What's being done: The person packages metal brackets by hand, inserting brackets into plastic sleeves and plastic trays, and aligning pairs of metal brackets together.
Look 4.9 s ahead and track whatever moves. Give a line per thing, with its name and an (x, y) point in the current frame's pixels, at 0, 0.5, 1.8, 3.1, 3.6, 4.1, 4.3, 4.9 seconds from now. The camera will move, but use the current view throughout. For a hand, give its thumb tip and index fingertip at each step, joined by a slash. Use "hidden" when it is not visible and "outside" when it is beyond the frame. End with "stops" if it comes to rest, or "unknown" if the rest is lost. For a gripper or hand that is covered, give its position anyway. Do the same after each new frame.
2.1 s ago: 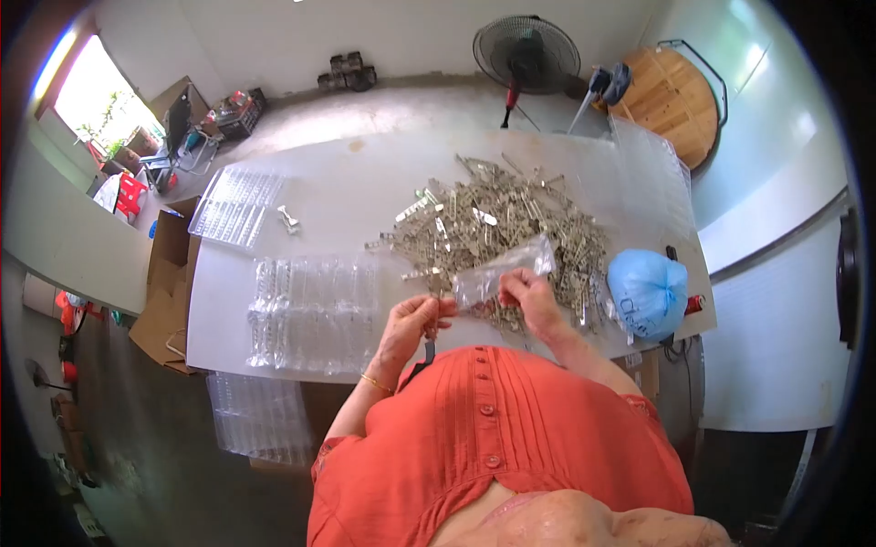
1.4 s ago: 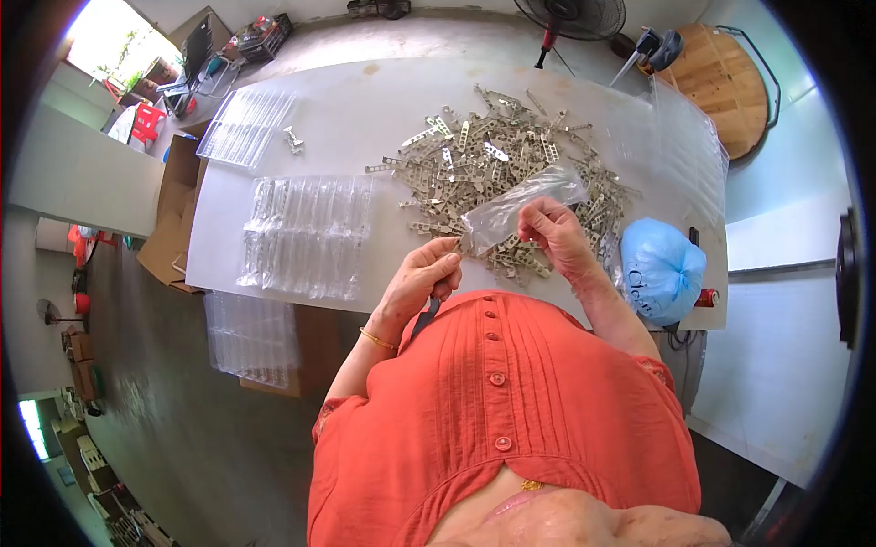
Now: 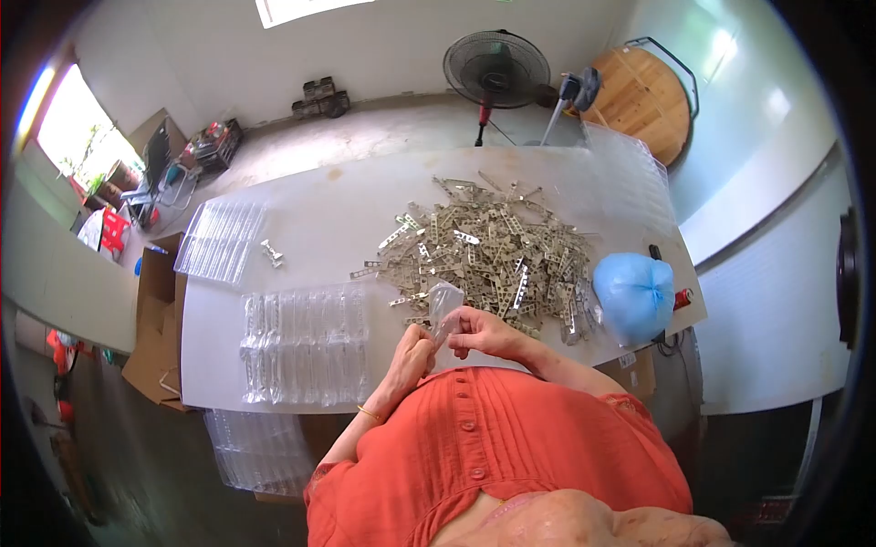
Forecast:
clear plastic sleeve: (443, 310) (473, 332) (498, 351) (446, 335) (471, 333) (488, 333) (489, 331) (459, 329)
left hand: (432, 339)/(431, 340) (458, 336)/(460, 337) (480, 348)/(489, 346) (422, 346)/(424, 349) (432, 340)/(435, 335) (469, 347)/(467, 347) (471, 346)/(466, 348) (430, 342)/(427, 348)
right hand: (450, 340)/(443, 328) (454, 362)/(445, 350) (507, 329)/(502, 328) (471, 318)/(467, 320) (493, 310)/(492, 310) (501, 309)/(500, 309) (497, 312)/(496, 313) (464, 319)/(462, 321)

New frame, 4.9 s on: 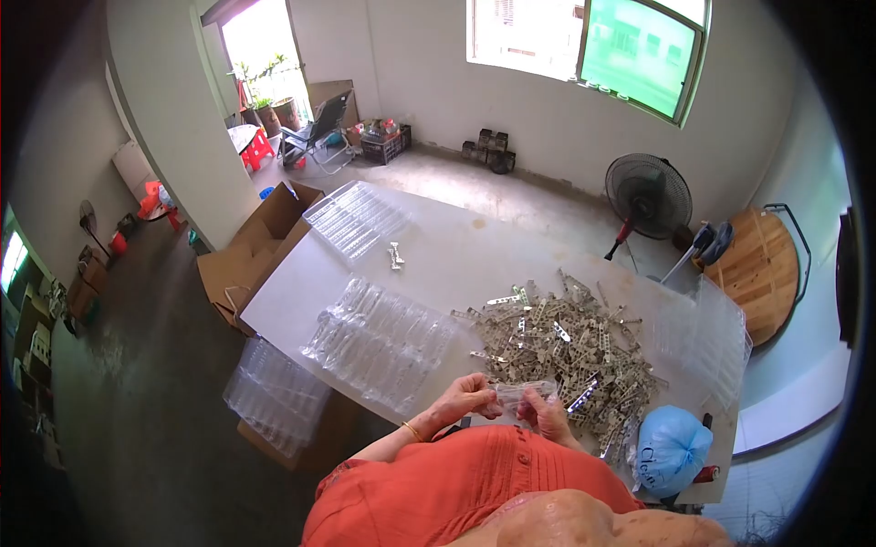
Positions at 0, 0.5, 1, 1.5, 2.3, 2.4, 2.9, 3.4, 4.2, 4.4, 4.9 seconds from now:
clear plastic sleeve: (521, 395) (515, 392) (531, 397) (553, 407) (553, 401) (546, 394) (526, 393) (515, 396) (547, 411) (558, 414) (548, 406)
left hand: (494, 392)/(488, 395) (488, 400)/(478, 400) (503, 392)/(499, 399) (514, 411)/(516, 414) (533, 418)/(533, 413) (528, 414)/(528, 410) (504, 404)/(501, 402) (491, 398)/(490, 396) (520, 409)/(521, 409) (535, 413)/(533, 405) (533, 413)/(529, 416)
right hand: (530, 389)/(527, 391) (513, 387)/(509, 388) (538, 390)/(535, 390) (564, 397)/(558, 400) (549, 410)/(543, 409) (552, 401)/(549, 402) (526, 391)/(525, 391) (532, 385)/(530, 387) (557, 403)/(555, 405) (559, 407)/(557, 410) (546, 406)/(538, 406)

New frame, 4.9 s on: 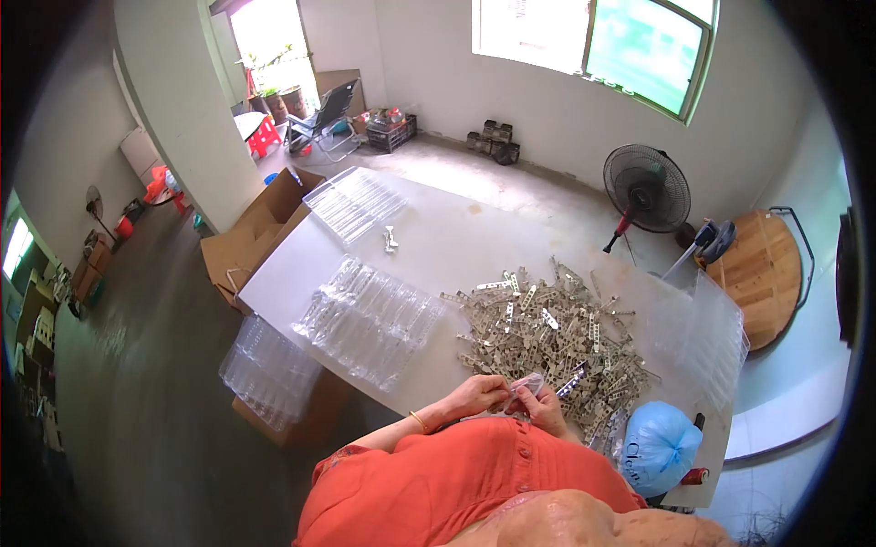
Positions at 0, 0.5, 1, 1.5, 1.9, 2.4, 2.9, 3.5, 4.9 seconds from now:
clear plastic sleeve: (524, 388) (477, 370) (345, 322) (336, 328) (339, 329) (342, 331) (340, 327) hidden hidden
left hand: (508, 393)/(505, 397) (461, 376)/(457, 377) (352, 327)/(349, 330) (341, 326)/(338, 328) (343, 330)/(342, 332) (346, 332)/(345, 329) (352, 333)/(348, 325) (444, 422)/(443, 403) (449, 437)/(438, 403)
right hand: (522, 388)/(514, 387) (472, 365)/(468, 367) (452, 358)/(454, 356) (454, 360)/(455, 357) (456, 362)/(456, 360) (455, 364)/(453, 364) (472, 376)/(469, 375) (556, 409)/(552, 407) (596, 383)/(599, 379)

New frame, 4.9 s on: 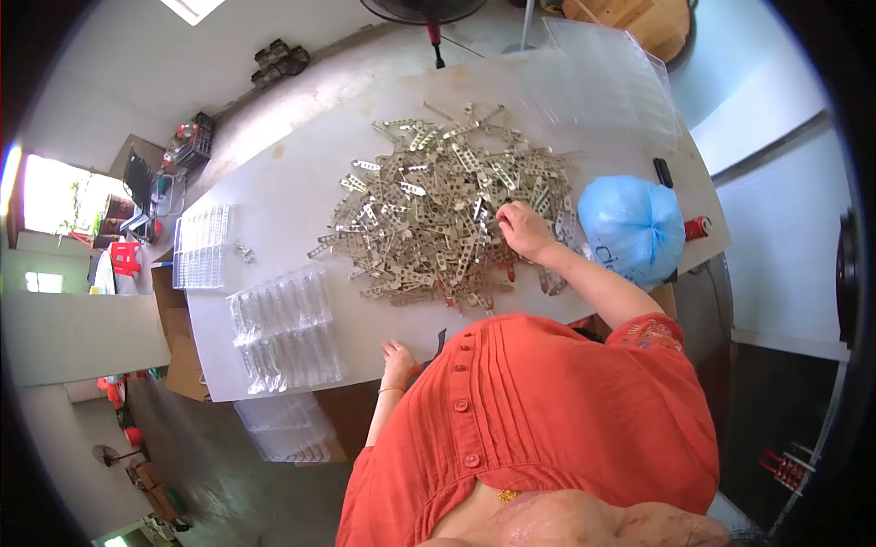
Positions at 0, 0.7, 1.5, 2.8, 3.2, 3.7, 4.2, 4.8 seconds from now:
perforated metal bracket: (493, 223) (481, 220) (486, 240) (439, 268) (445, 276) (460, 288) (448, 306) (422, 293)
left hand: (423, 362)/(390, 342) (419, 348)/(391, 340) (421, 343)/(405, 337) (439, 290)/(444, 290) (440, 293)/(443, 296) (460, 307)/(457, 308) (448, 304)/(450, 297) (426, 301)/(431, 297)
right hand: (502, 225)/(503, 218) (487, 206)/(479, 200) (483, 222)/(481, 215) (441, 269)/(428, 255) (448, 271)/(430, 258) (460, 281)/(443, 273) (441, 290)/(443, 291) (489, 206)/(493, 198)

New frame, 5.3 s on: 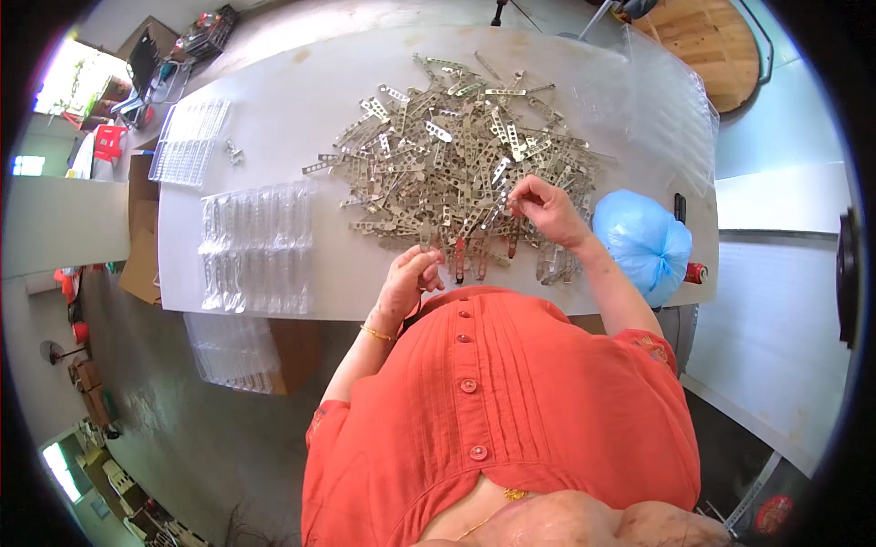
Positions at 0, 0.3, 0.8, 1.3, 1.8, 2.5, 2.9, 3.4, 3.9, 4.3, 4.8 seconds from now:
perforated metal bracket: (427, 260) (457, 270) (450, 283) (420, 263) (358, 256) (368, 260) (409, 272) (408, 289) (385, 280) (378, 279) (388, 282)
perforated metal bracket: (511, 205) (484, 276) (476, 269) (449, 258) (408, 254) (418, 268) (482, 263) (441, 265) (400, 279) (389, 279) (400, 281)
left hand: (432, 255)/(438, 259) (453, 266)/(468, 275) (464, 294)/(467, 295) (424, 271)/(431, 277) (357, 262)/(359, 272) (360, 265)/(364, 275) (400, 275)/(404, 285) (396, 277)/(401, 278) (376, 274)/(384, 276) (369, 272)/(379, 273) (382, 273)/(390, 277)
right hand: (518, 201)/(518, 200) (514, 257)/(509, 256) (492, 280)/(484, 272) (449, 255)/(454, 260) (406, 258)/(418, 262) (415, 257)/(409, 261) (480, 263)/(474, 263) (443, 263)/(447, 264) (400, 281)/(406, 282) (388, 281)/(395, 282) (400, 282)/(407, 285)

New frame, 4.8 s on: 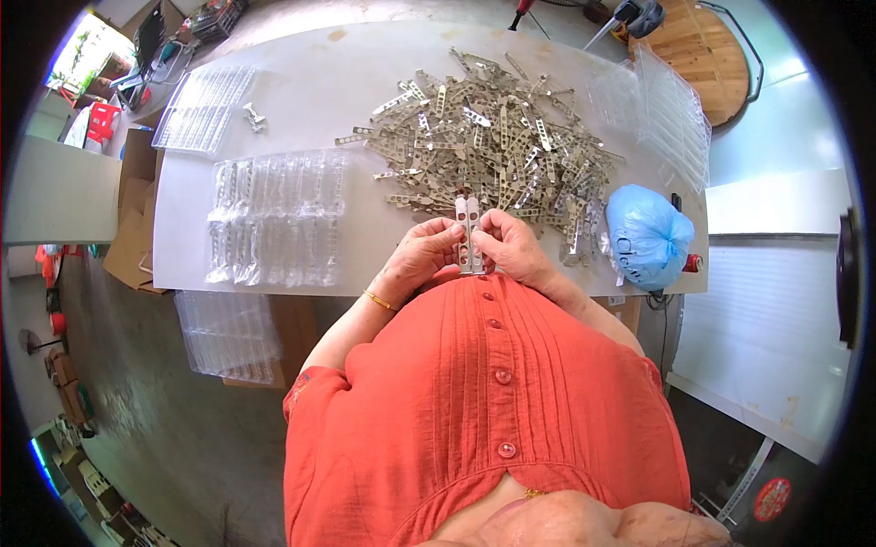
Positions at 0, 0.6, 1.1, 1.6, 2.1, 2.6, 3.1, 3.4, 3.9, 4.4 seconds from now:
perforated metal bracket: (461, 234) (480, 235) (472, 233) (451, 234) (451, 236) (472, 239) (475, 243) (463, 239) (438, 248) (444, 237)
perforated metal bracket: (474, 234) (491, 234) (484, 233) (464, 234) (464, 237) (485, 240) (484, 236) (472, 234) (450, 244) (453, 239)
left hand: (457, 225)/(462, 230) (474, 226)/(479, 232) (466, 226)/(472, 230) (447, 224)/(452, 230) (446, 229)/(452, 233) (468, 231)/(473, 237) (464, 228)/(470, 230) (457, 228)/(466, 229) (436, 230)/(440, 235) (440, 234)/(442, 224)
right hand: (475, 234)/(480, 238) (493, 235)/(499, 240) (483, 234)/(489, 236) (463, 235)/(470, 239) (464, 238)/(471, 244) (485, 241)/(493, 247) (483, 230)/(489, 234) (467, 235)/(467, 237) (443, 242)/(449, 239) (449, 244)/(453, 241)

